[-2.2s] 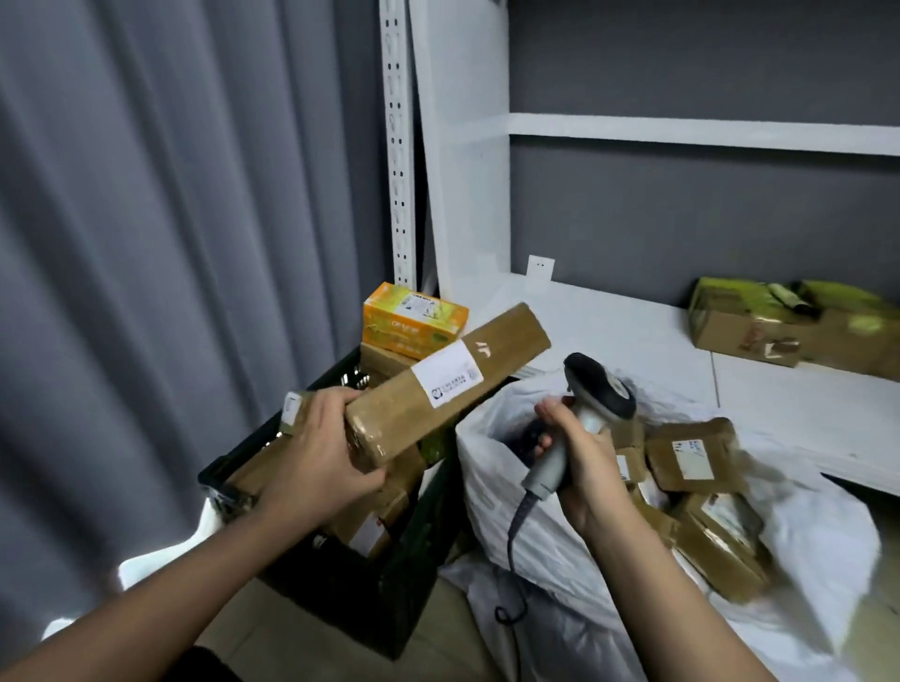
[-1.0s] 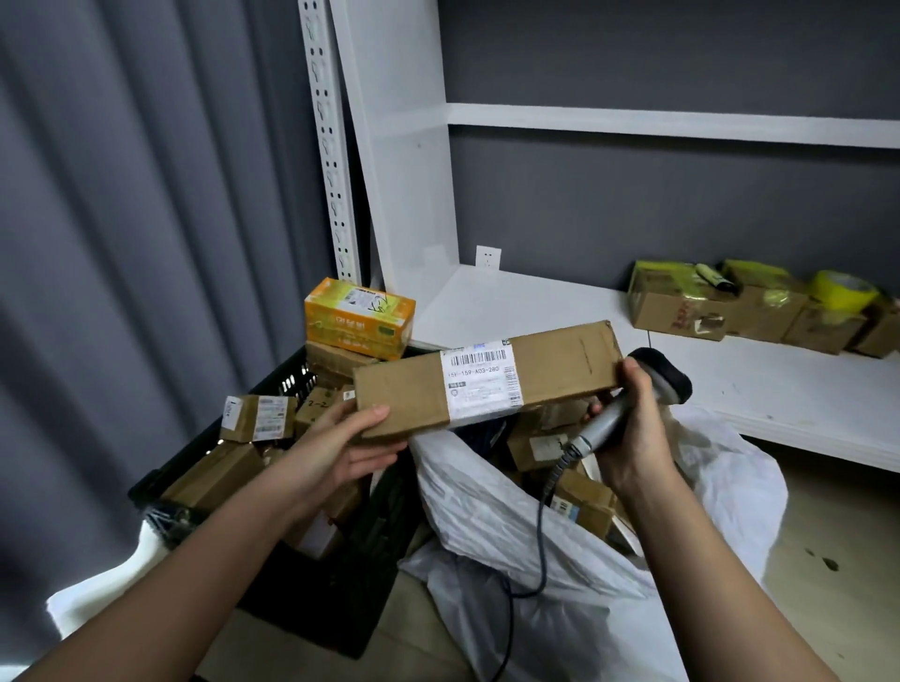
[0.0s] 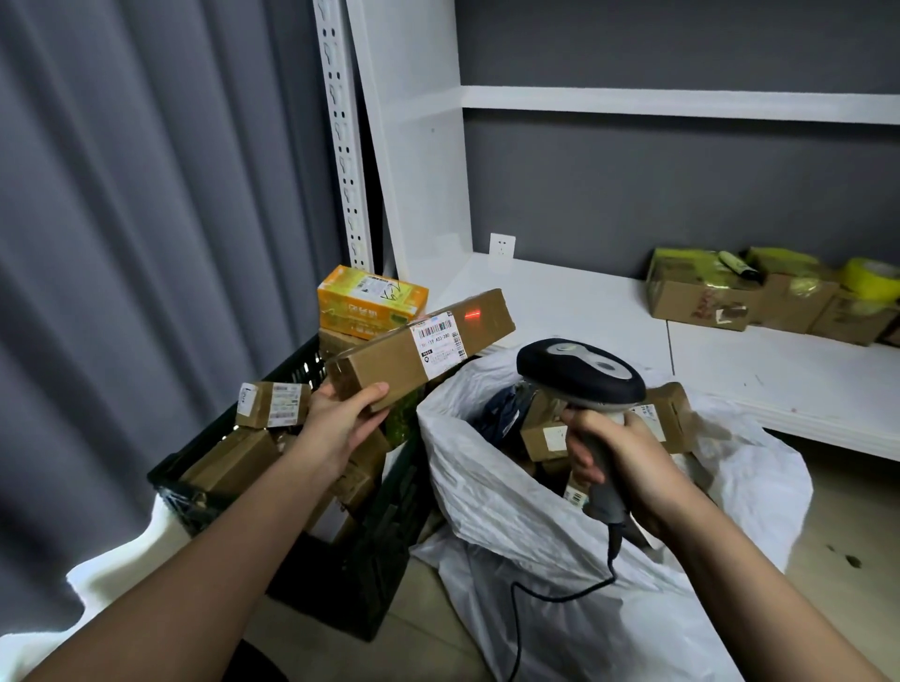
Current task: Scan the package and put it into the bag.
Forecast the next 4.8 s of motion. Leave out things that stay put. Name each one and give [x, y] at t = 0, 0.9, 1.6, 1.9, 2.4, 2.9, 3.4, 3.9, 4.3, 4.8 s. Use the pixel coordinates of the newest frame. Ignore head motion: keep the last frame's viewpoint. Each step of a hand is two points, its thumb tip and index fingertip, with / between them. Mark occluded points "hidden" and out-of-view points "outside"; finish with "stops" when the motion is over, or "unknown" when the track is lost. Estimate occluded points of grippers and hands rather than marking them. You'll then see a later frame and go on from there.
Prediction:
handheld barcode scanner: [591, 408] [576, 410] [567, 407] [621, 396] [791, 403] [744, 391] [524, 396] [437, 403] [446, 406] [419, 413]
long narrow cardboard box: [422, 349] [429, 350] [428, 352] [450, 358] [532, 381] [556, 375] stops
cardboard box with red sticker and large label: [368, 453] [368, 453] [368, 453] [368, 453] [368, 453] [368, 453] [368, 453] [368, 453] [368, 453] [353, 436]
left hand: [387, 388]/[371, 373] [385, 388]/[372, 376] [385, 389]/[374, 377] [404, 391]/[397, 384] [555, 385]/[485, 383] [575, 420]/[538, 443] [351, 449]/[334, 447] [368, 442]/[327, 402] [364, 434]/[318, 408] [364, 435]/[336, 409]
right hand: [557, 414]/[580, 435] [544, 416]/[562, 434] [534, 415]/[552, 431] [584, 393]/[600, 405] [751, 382]/[761, 395] [707, 374]/[715, 387] [497, 388]/[507, 408] [413, 399]/[421, 407] [424, 404]/[434, 410] [401, 412]/[410, 417]

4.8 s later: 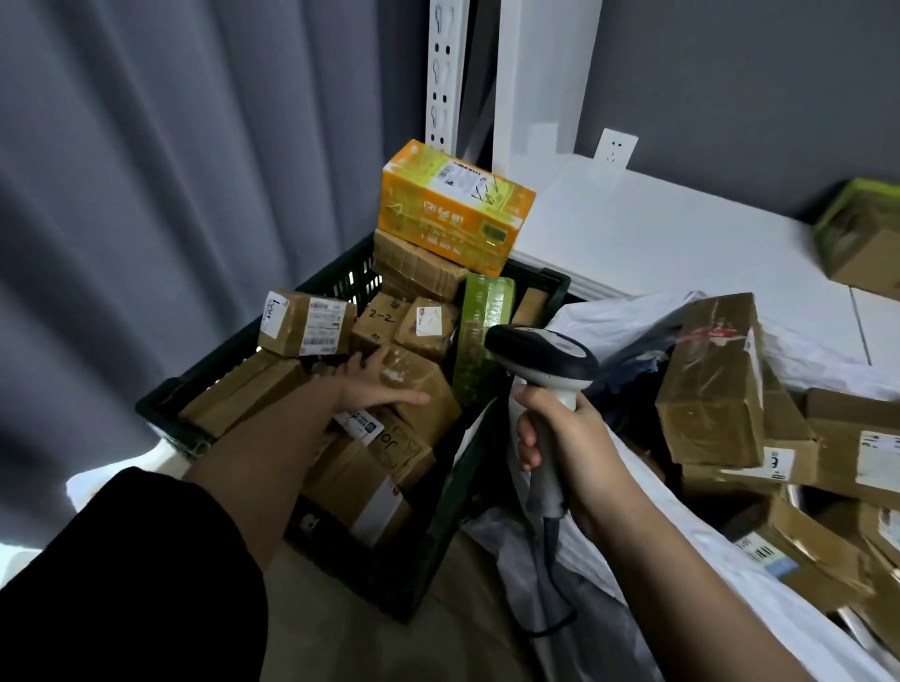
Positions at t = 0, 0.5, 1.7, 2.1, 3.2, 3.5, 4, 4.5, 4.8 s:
handheld barcode scanner: [543, 397] [624, 403] outside outside outside outside outside outside outside
cardboard box with red sticker and large label: [415, 392] [424, 344] [673, 527] [644, 519] [539, 307] [535, 306] [637, 350] [842, 461] [824, 462]
left hand: [434, 398]/[390, 345] [444, 328]/[376, 286] [812, 552]/[639, 326] [656, 552]/[584, 399] [588, 404]/[565, 378] [587, 404]/[561, 380] [709, 445]/[592, 354] outside outside/[886, 414]
right hand: [511, 389]/[525, 400] [574, 402]/[586, 407] [808, 586]/[823, 442] [876, 506]/outside [861, 525]/outside outside outside outside outside

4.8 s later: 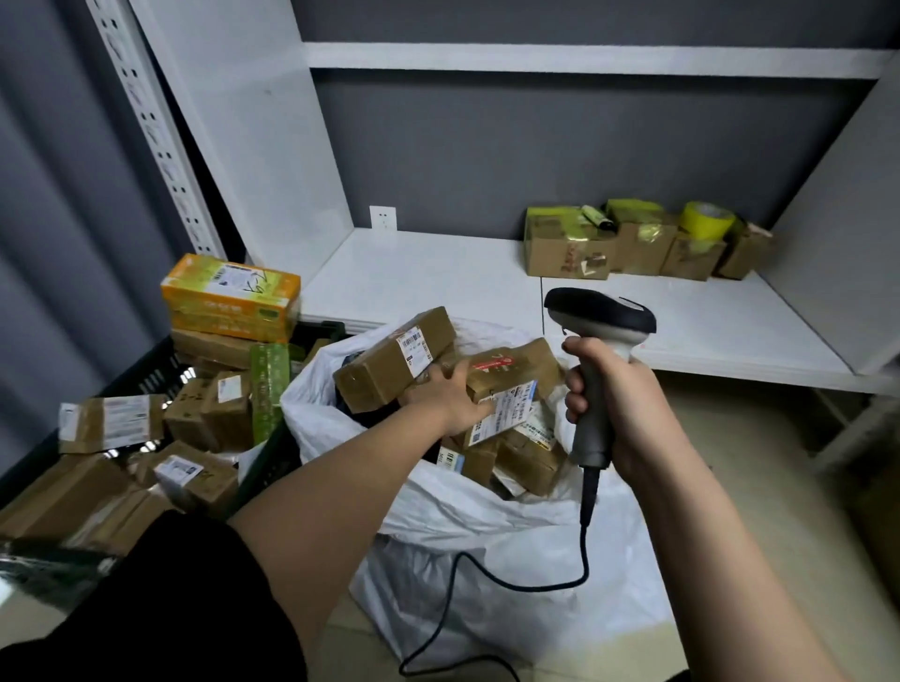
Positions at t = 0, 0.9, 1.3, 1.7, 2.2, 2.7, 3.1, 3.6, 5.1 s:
handheld barcode scanner: [598, 352] [250, 410] [230, 433] [239, 424] [324, 352] [338, 358] [374, 345] [336, 381] [311, 407]
small cardboard box with white labels: [111, 422] [111, 422] [114, 419] [97, 375] [210, 356] [256, 355] [290, 375] [237, 354] [244, 358]
left hand: [494, 399]/[464, 351] [79, 451]/[25, 408] [122, 446]/[107, 386] [115, 403]/[63, 360] [183, 366]/[191, 372] [248, 343]/[311, 373] [221, 356]/[240, 364] [203, 390]/[209, 381] [217, 388]/[219, 381]
right hand: [563, 342]/[574, 356] [232, 415]/[237, 432] [214, 439]/[220, 459] [221, 437]/[226, 457] [279, 360]/[289, 366] [241, 392]/[332, 327] [314, 357]/[347, 334] [299, 389]/[319, 404] [272, 428]/[299, 435]

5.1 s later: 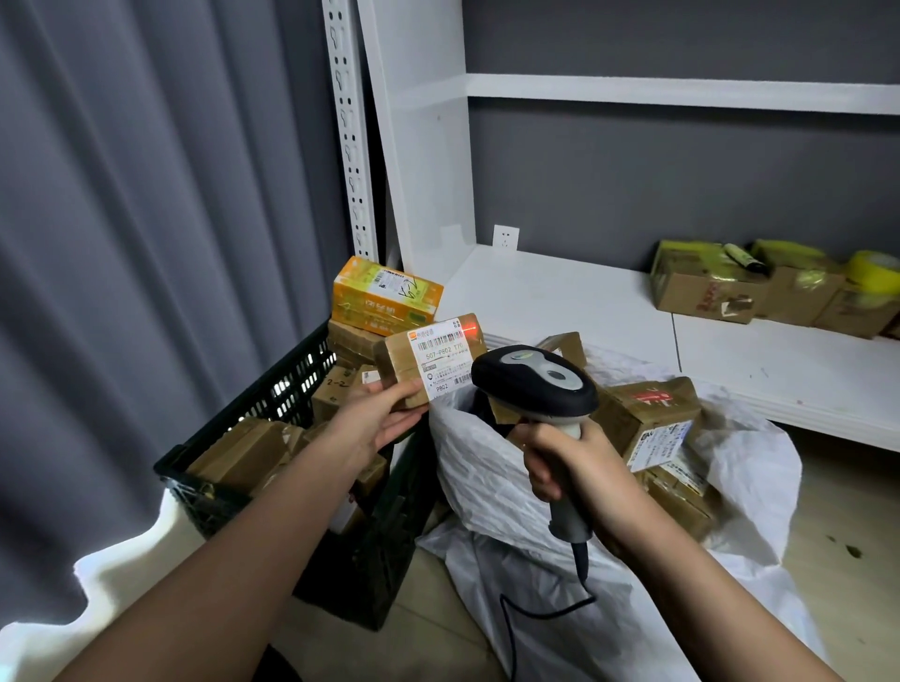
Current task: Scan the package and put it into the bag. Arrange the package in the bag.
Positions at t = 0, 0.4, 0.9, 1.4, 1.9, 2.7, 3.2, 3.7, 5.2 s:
handheld barcode scanner: [548, 419] [726, 400] [831, 399] [859, 486] [796, 473] outside outside outside [407, 420]
small cardboard box with white labels: [435, 360] [492, 381] [606, 356] [622, 389] [622, 389] hidden hidden hidden hidden
large white woven bag: [612, 527] [612, 527] [612, 527] [612, 527] [577, 563] [647, 461] [627, 495] [637, 525] [601, 467]
cardboard box with red-and-white tape: [335, 506] [335, 506] [335, 506] hidden hidden hidden hidden hidden [317, 498]
left hand: [422, 385]/[418, 378] [484, 409]/[449, 382] [611, 371]/[588, 325] [538, 352]/[525, 357] [459, 393]/[440, 383] [506, 184]/[506, 194] [667, 411]/[660, 337] [594, 511]/[613, 480] [320, 476]/[275, 456]
right hand: [515, 432]/[530, 442] [681, 393]/[701, 397] [783, 387]/[799, 401] [800, 477]/[833, 482] [757, 483]/[778, 480] outside outside outside [383, 434]/[394, 442]

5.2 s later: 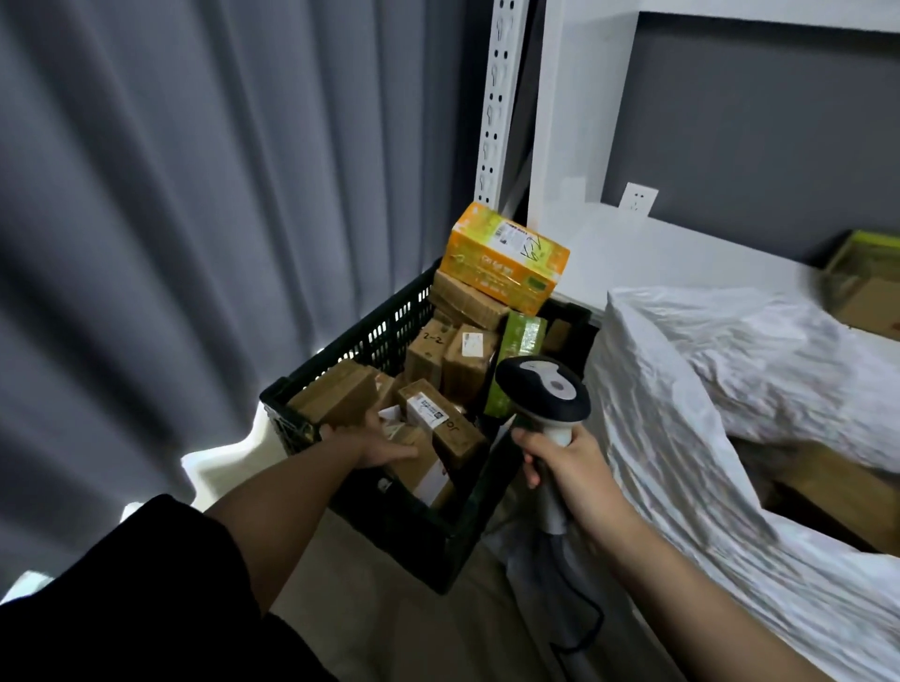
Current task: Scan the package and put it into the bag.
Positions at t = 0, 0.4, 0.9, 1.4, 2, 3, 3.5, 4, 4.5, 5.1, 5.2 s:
handheld barcode scanner: [547, 420] [588, 412] [584, 402] [602, 382] [584, 380] [556, 415] [564, 414] [559, 419] [876, 376] outside outside
cardboard box with red-and-white tape: [412, 464] [422, 414] [447, 351] [422, 344] [472, 334] [414, 322] [410, 323] [413, 325] [504, 228] [797, 446] [817, 478]
left hand: [420, 444]/[373, 410] [437, 411]/[377, 335] [460, 457]/[347, 311] [334, 338]/[400, 383] [392, 376]/[471, 446] [431, 396]/[376, 375] [427, 401]/[374, 375] [426, 403]/[373, 376] [511, 325]/[439, 279] [895, 425]/[771, 423] [879, 423]/[759, 421]
right hand: [514, 429]/[529, 444] [543, 420]/[555, 433] [547, 372]/[553, 347] [534, 381]/[581, 338] [538, 368]/[543, 338] [513, 428]/[531, 447] [520, 428]/[536, 446] [517, 431]/[534, 454] [819, 360]/[826, 357] outside outside

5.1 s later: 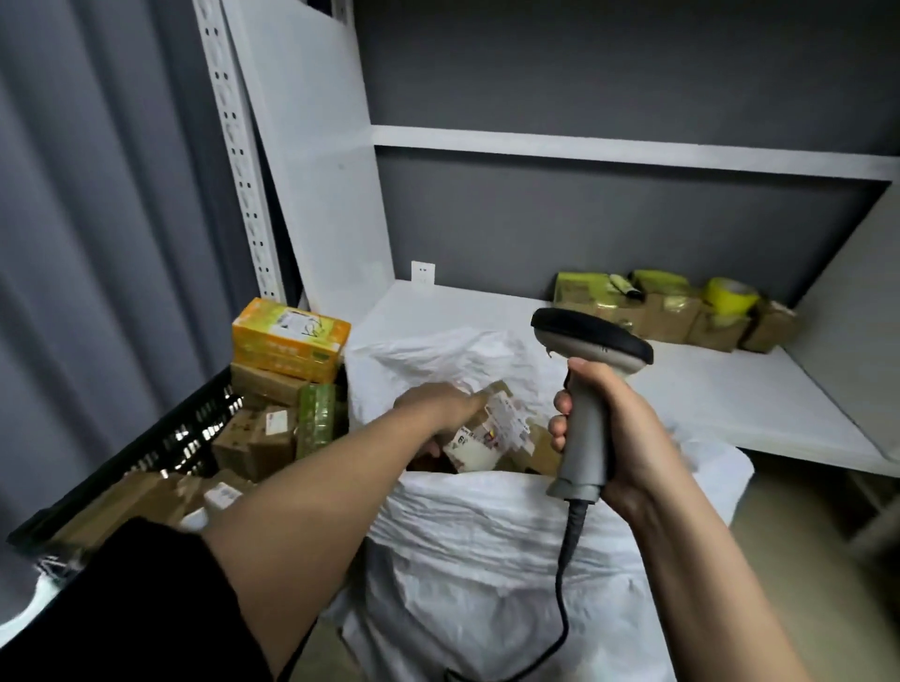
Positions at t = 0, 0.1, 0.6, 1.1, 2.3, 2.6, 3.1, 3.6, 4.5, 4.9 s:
handheld barcode scanner: [589, 377] [583, 376] [371, 359] [320, 314] [277, 333] [293, 372] [291, 400] [283, 441] [295, 439] [534, 355]
cardboard box with red-and-white tape: [487, 427] [503, 446] stops
orange and yellow carton: [290, 339] [290, 339] [290, 339] [273, 331] [150, 350] [157, 398] [169, 407] [183, 428] [188, 414] [387, 252]
left hand: [495, 394]/[452, 416] [490, 396]/[449, 416] [251, 379]/[224, 356] [245, 344]/[209, 323] [77, 312]/[28, 336] [52, 359]/[37, 373] [126, 413]/[88, 394] [162, 433]/[98, 406] [158, 415]/[88, 405] [395, 254]/[309, 211]
right hand: [563, 358]/[566, 367] [557, 360]/[558, 369] [341, 351]/[353, 354] [298, 318]/[306, 318] [227, 348]/[259, 328] [228, 396]/[255, 373] [244, 425]/[255, 403] [245, 465]/[254, 456] [259, 454]/[286, 465] [507, 341]/[518, 355]

